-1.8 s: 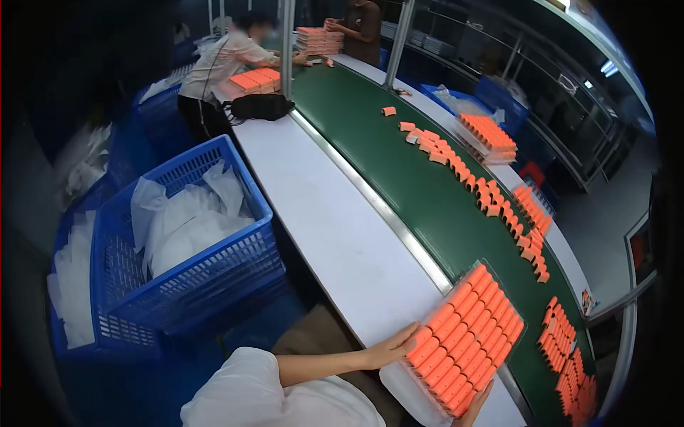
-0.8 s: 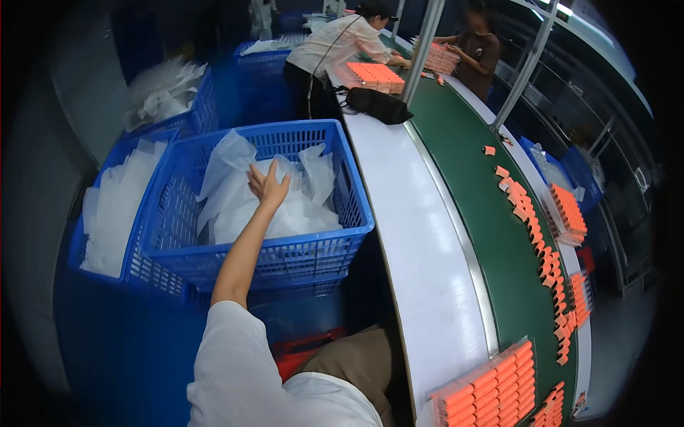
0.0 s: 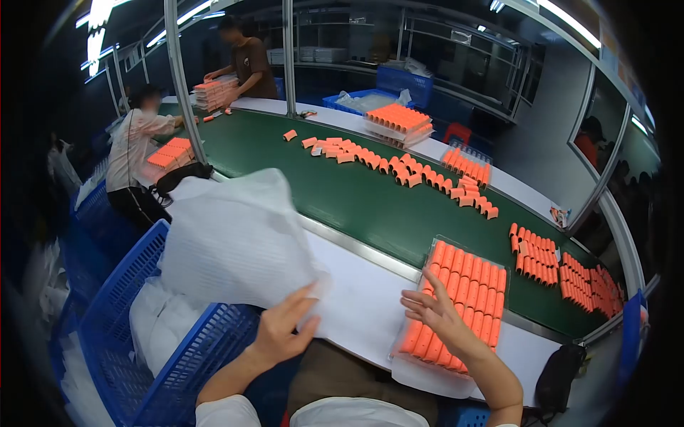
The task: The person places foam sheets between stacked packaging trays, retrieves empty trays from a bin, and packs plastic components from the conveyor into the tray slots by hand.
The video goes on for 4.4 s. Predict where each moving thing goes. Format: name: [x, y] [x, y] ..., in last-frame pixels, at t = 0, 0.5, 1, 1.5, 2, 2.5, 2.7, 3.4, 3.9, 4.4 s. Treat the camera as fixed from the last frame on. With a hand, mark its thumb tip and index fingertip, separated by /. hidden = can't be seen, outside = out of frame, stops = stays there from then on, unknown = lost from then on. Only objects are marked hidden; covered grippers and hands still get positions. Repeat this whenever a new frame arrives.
white foam sheet: [240, 240] [434, 281] [467, 293] [472, 316] [478, 316] [486, 340] stops
clear plastic tray: hidden hidden hidden hidden hidden hidden hidden hidden [129, 368] [117, 254]
left hand: [309, 317]/[307, 299] [415, 364]/[422, 345] [443, 293]/[437, 273] [449, 312]/[437, 274] [459, 320]/[445, 279] [306, 361]/[298, 333] [184, 348]/[157, 342] [124, 365]/[114, 368] [126, 380]/[120, 381] [127, 334]/[104, 331]
right hand: [419, 310]/[428, 273] [475, 297]/[478, 274] [518, 320]/[540, 303] [509, 383]/[530, 359] [489, 274]/[501, 247] [481, 270]/[491, 254] [489, 268]/[489, 250] [482, 259]/[488, 238] [477, 266]/[486, 245] [525, 273]/[539, 241]

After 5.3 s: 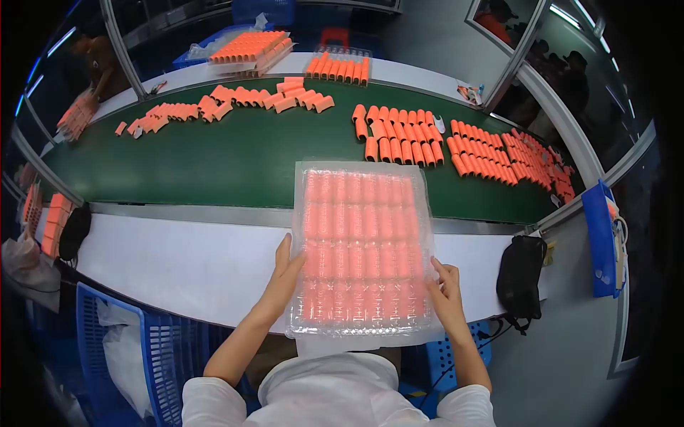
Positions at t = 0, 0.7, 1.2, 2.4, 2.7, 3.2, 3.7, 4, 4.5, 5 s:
clear plastic tray: [361, 254] [387, 280] stops
bunch of four orange plastic shells: [389, 151] [389, 151] [386, 152] [383, 194] [386, 196] [390, 202] stops
bunch of three orange plastic shells: [427, 154] [427, 154] [427, 154] [427, 154] [427, 154] [425, 157] [452, 190] [460, 194] [459, 197] [479, 201]
single orange plastic shell: [460, 165] [460, 165] [460, 165] [460, 165] [460, 165] [460, 165] [460, 165] [460, 165] [478, 153] [494, 167]
left hand: [302, 251]/[291, 234] [342, 153]/[340, 121] [376, 167]/[378, 135] [375, 207]/[379, 165] [392, 186]/[392, 163] [420, 171]/[420, 143] [447, 206]/[448, 165] [466, 210]/[469, 174] [473, 219]/[474, 191] [481, 208]/[480, 180]
right hand: [430, 279]/[434, 255] [439, 166]/[442, 142] [399, 172]/[395, 140] [406, 210]/[397, 171] [440, 174]/[432, 153] [429, 173]/[427, 143] [463, 205]/[456, 167] [479, 168]/[481, 156] [473, 161]/[477, 149] [496, 185]/[499, 188]

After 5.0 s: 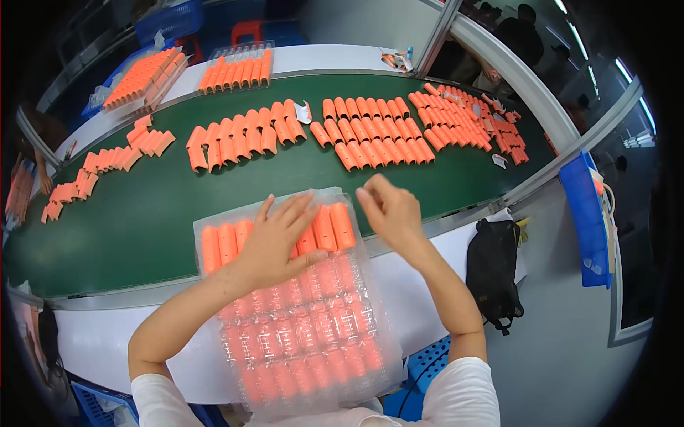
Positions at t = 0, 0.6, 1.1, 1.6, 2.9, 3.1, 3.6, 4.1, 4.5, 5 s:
single orange plastic shell: [391, 167] [460, 194] stops
bunch of four orange plastic shells: [366, 155] [364, 159] [364, 161] [361, 166] [305, 282] [308, 279] [333, 268] [346, 265] [356, 263] [367, 261]
left hand: [324, 247]/[319, 199] [355, 180]/[346, 144] [356, 181]/[348, 145] [356, 179]/[349, 147] [304, 319]/[288, 267] [304, 318]/[291, 271] [332, 311]/[332, 284] unknown
right hand: [361, 193]/[370, 194] [381, 173]/[370, 141] [372, 183]/[363, 143] [362, 187]/[352, 144] [336, 333]/[295, 274] [342, 333]/[312, 303] [386, 272]/[357, 261] [502, 405]/[649, 242] unknown

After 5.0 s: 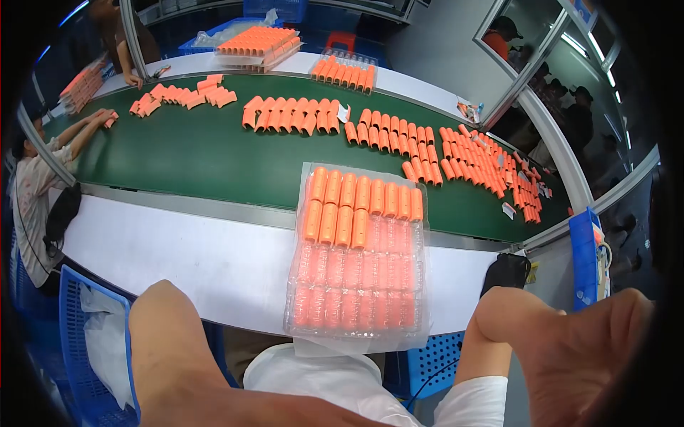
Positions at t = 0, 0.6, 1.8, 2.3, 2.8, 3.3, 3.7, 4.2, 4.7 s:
bunch of four orange plastic shells: [422, 172] [422, 172] [435, 202] [416, 239] [428, 235] [439, 237] stops
bunch of five orange plastic shells: [373, 138] [373, 138] [373, 138] [373, 138] [373, 138] [369, 136] [367, 139] [368, 145] [406, 165]
right hand: [564, 326]/[620, 279] [474, 134]/[478, 110] [445, 222]/[448, 184] [421, 259]/[424, 214] [437, 251]/[437, 217] [390, 156]/[386, 126] [377, 158]/[374, 129] [373, 161]/[371, 133] [428, 190]/[421, 149]

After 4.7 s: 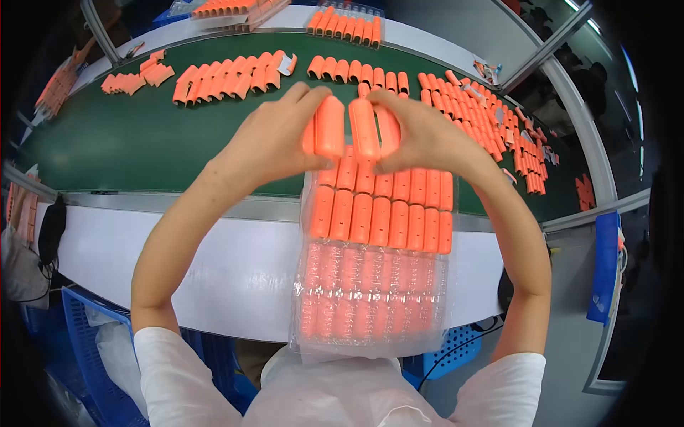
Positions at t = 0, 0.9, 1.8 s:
bunch of five orange plastic shells: [348, 129] [384, 282] [417, 288]
left hand: [325, 164]/[324, 101] [354, 310]/[364, 254] [378, 319]/[401, 272]
right hand: [382, 167]/[371, 104] [417, 315]/[415, 257] [458, 256]/[450, 256]

